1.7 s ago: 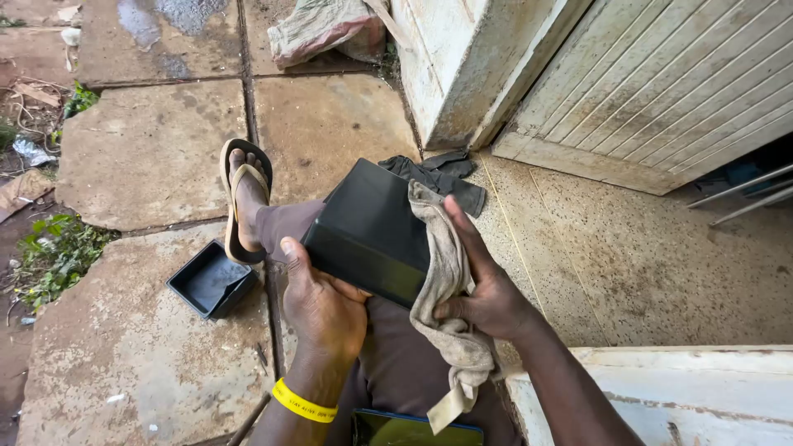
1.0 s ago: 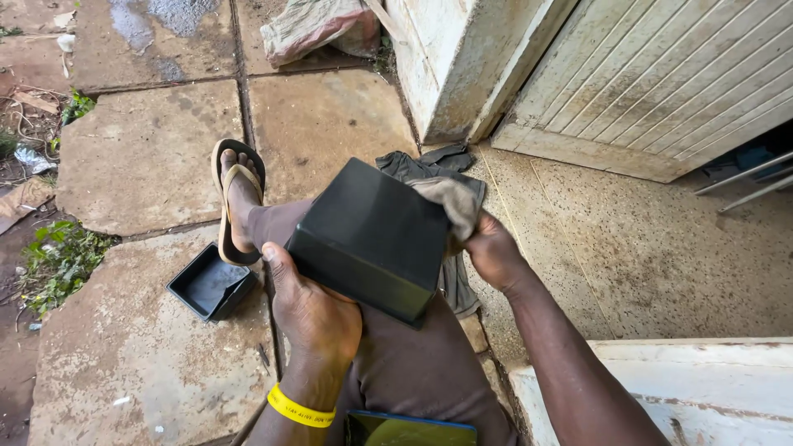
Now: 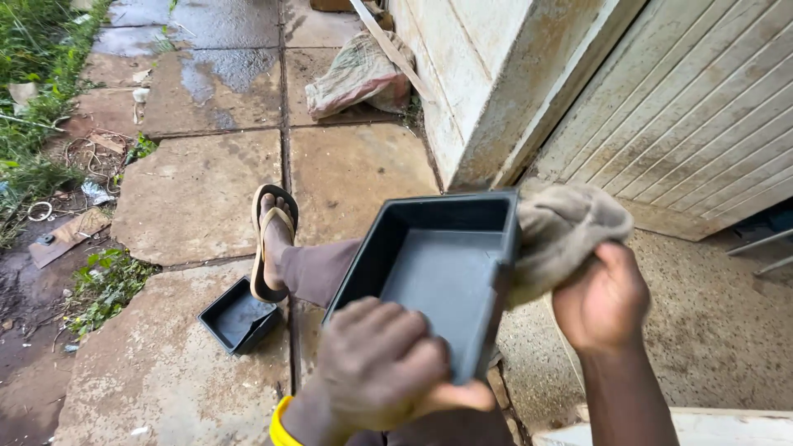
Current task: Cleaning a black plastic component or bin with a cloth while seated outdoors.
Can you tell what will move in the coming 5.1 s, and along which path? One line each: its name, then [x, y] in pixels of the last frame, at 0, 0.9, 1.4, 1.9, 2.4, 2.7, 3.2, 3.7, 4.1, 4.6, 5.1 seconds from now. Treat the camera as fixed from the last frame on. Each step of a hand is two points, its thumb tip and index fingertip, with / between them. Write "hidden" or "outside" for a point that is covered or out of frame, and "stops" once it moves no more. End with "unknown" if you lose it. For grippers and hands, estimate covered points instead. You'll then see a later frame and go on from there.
black square plastic bin: [431, 280] [405, 299] [396, 328] [394, 320] [385, 318] [373, 313] [375, 331] [397, 334] [399, 358] [407, 330] [412, 352]
beige cleaning cloth: [564, 235] [501, 279] [453, 287] [456, 310] [472, 270] [416, 285] [459, 281] [469, 295] [476, 297] [436, 296] [489, 297]
left hand: [481, 406]/[401, 364] [342, 293]/[335, 245] [368, 355]/[338, 253] [368, 347]/[330, 252] [381, 331]/[345, 248] [346, 302]/[320, 242] [348, 310]/[326, 256] [355, 302]/[339, 253] [364, 303]/[355, 267] [364, 316]/[343, 260] [367, 308]/[349, 256]
right hand: [597, 232]/[565, 200] [497, 299]/[488, 281] [417, 350]/[433, 289] [441, 375]/[437, 321] [402, 300]/[412, 264] [385, 384]/[364, 366] [377, 330]/[400, 265] [373, 291]/[357, 250] [369, 291]/[349, 254] [446, 260]/[441, 237] [368, 276]/[363, 249]

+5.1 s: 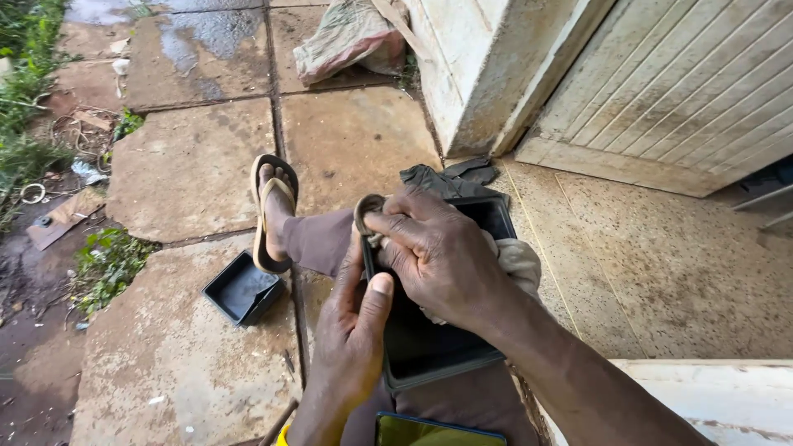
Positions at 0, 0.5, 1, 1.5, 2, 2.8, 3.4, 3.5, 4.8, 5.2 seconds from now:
black square plastic bin: [428, 320] [425, 315] [431, 309] [427, 274] [441, 279] [379, 257] [444, 225] [441, 225] [481, 228] [493, 246]
beige cleaning cloth: [508, 260] [502, 269] [499, 260] [483, 264] [492, 271] [535, 298] hidden hidden hidden [505, 300]
left hand: [380, 277]/[357, 225] [383, 274]/[362, 227] [389, 275]/[361, 225] [380, 273]/[360, 226] [396, 276]/[370, 221] [363, 220]/[367, 138] [451, 234]/[470, 160] [445, 228]/[461, 156] [470, 252]/[486, 171] [484, 271]/[509, 192]
right hand: [379, 243]/[372, 216] [388, 254]/[381, 225] [390, 260]/[382, 245] [424, 351]/[420, 353] [432, 348]/[420, 337] [540, 274]/[517, 251] [459, 279]/[457, 265] [459, 283]/[455, 258] [474, 311]/[479, 290] [524, 271]/[508, 248]

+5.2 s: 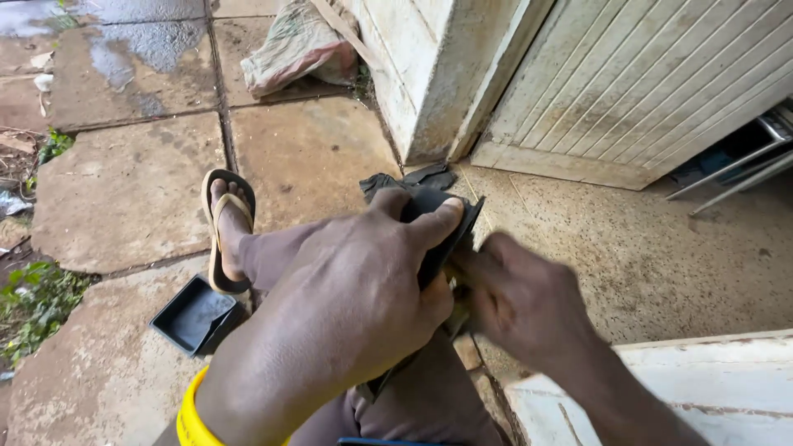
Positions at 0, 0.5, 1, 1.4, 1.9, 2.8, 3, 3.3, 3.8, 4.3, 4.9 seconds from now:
black square plastic bin: [436, 254] [426, 268] [433, 276] [424, 281] [425, 282] [394, 266] [374, 270] [378, 272] [392, 258] [400, 275] [411, 276]
beige cleaning cloth: [458, 304] [448, 302] [455, 312] [449, 318] [453, 329] [438, 309] [442, 311] [432, 317] [406, 363] [452, 324] [439, 318]
left hand: [428, 280]/[449, 200] [430, 278]/[442, 201] [425, 292]/[433, 210] [420, 295]/[433, 209] [414, 299]/[414, 211] [357, 306]/[314, 242] [338, 315]/[264, 254] [349, 326]/[301, 243] [360, 323]/[317, 248] [349, 326]/[308, 246] [371, 327]/[327, 240]
right hand: [475, 274]/[459, 252] [454, 321]/[434, 270] [451, 334]/[460, 285] [444, 323]/[447, 266] [446, 386]/[416, 352] [446, 345]/[417, 277] [438, 341]/[418, 277] [436, 350]/[412, 281] [412, 389]/[375, 335] [457, 344]/[442, 280] [451, 352]/[431, 283]

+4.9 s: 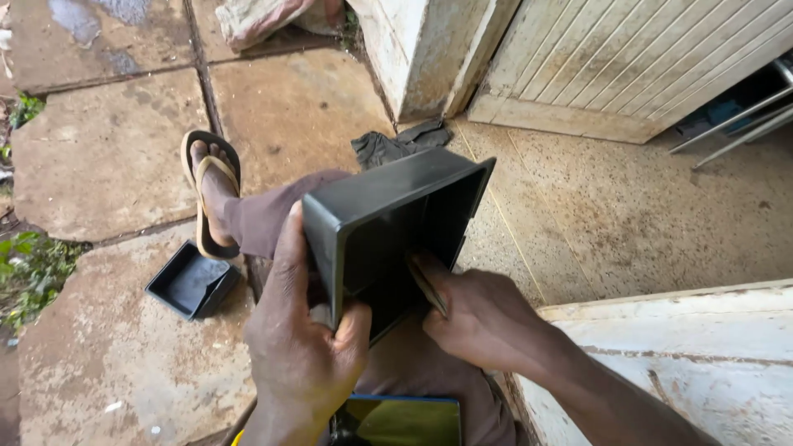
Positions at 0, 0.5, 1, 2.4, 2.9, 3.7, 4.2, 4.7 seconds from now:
black square plastic bin: [390, 245] [368, 242] [376, 233] [350, 251] [394, 250] [355, 239] [366, 239] [345, 262]
beige cleaning cloth: [428, 287] [431, 303] [427, 243] [394, 230] [340, 276] [307, 268] [320, 227] [378, 257]
left hand: [349, 301]/[291, 208] [326, 297]/[266, 209] [357, 272]/[260, 192] [298, 256]/[260, 202] [295, 267]/[284, 214] [245, 268]/[280, 228] [272, 255]/[265, 205] [258, 255]/[278, 203]
right hand: [439, 322]/[419, 250] [435, 328]/[407, 272] [404, 268]/[406, 227] [381, 255]/[403, 210] [321, 243]/[325, 235] [302, 312]/[291, 255] [317, 257]/[322, 217] [354, 262]/[376, 222]

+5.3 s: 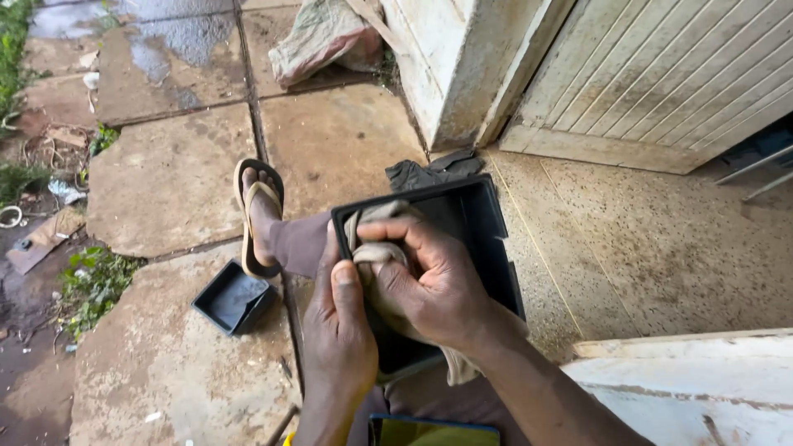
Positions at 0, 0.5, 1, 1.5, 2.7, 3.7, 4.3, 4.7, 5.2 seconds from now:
black square plastic bin: [440, 260] [444, 264] [444, 262] [463, 267] [465, 268] [426, 282] [426, 283] [421, 285] [418, 290]
beige cleaning cloth: [387, 266] [393, 227] [392, 286] [380, 255] [372, 234] [634, 316] [528, 256] [502, 252] [496, 252]
left hand: [341, 263]/[338, 221] [356, 264]/[342, 225] [348, 276]/[384, 270] [388, 274]/[379, 234] [393, 289]/[355, 225] [371, 301]/[342, 222] [369, 303]/[326, 221] [380, 282]/[320, 203] [360, 276]/[348, 213]
right hand: [376, 267]/[364, 241] [386, 233]/[391, 193] [404, 273]/[365, 241] [373, 243]/[373, 206] [380, 238]/[380, 206] [792, 236]/[705, 255] [530, 225]/[519, 209] [496, 229]/[486, 210] [490, 229]/[479, 220]

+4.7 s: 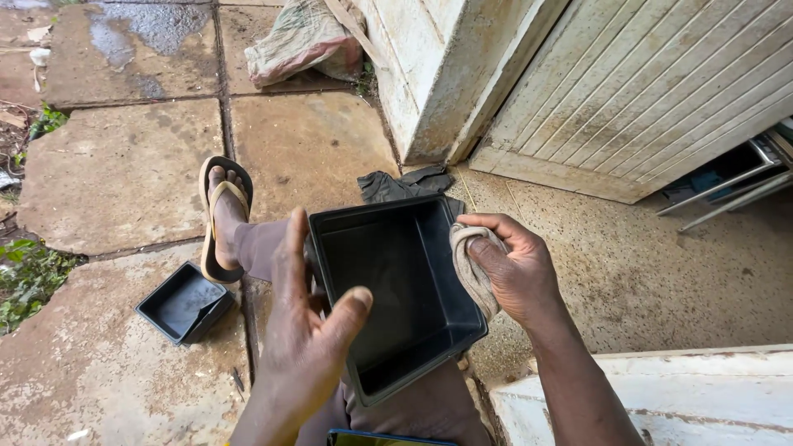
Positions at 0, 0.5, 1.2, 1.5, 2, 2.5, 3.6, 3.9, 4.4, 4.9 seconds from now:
black square plastic bin: [394, 295] [391, 300] [390, 300] [389, 301] [392, 301] [399, 306] [400, 310] [397, 308] [402, 299] [395, 303]
beige cleaning cloth: [473, 266] [468, 266] [446, 237] [435, 220] [457, 252] [452, 229] [514, 350] [486, 302] [501, 316] [492, 320]
left hand: [355, 290]/[298, 204] [335, 283]/[326, 217] [339, 291]/[328, 231] [337, 294]/[327, 232] [337, 291]/[336, 236] [342, 291]/[339, 239] [347, 301]/[346, 244] [345, 304]/[341, 242] stops
right hand: [470, 243]/[460, 224] [464, 243]/[454, 233] [438, 220]/[437, 210] [417, 191]/[424, 181] [441, 220]/[448, 218] [431, 202]/[439, 201] [500, 320]/[491, 313] [475, 277]/[477, 268] [490, 310]/[494, 303] [483, 306]/[483, 294]

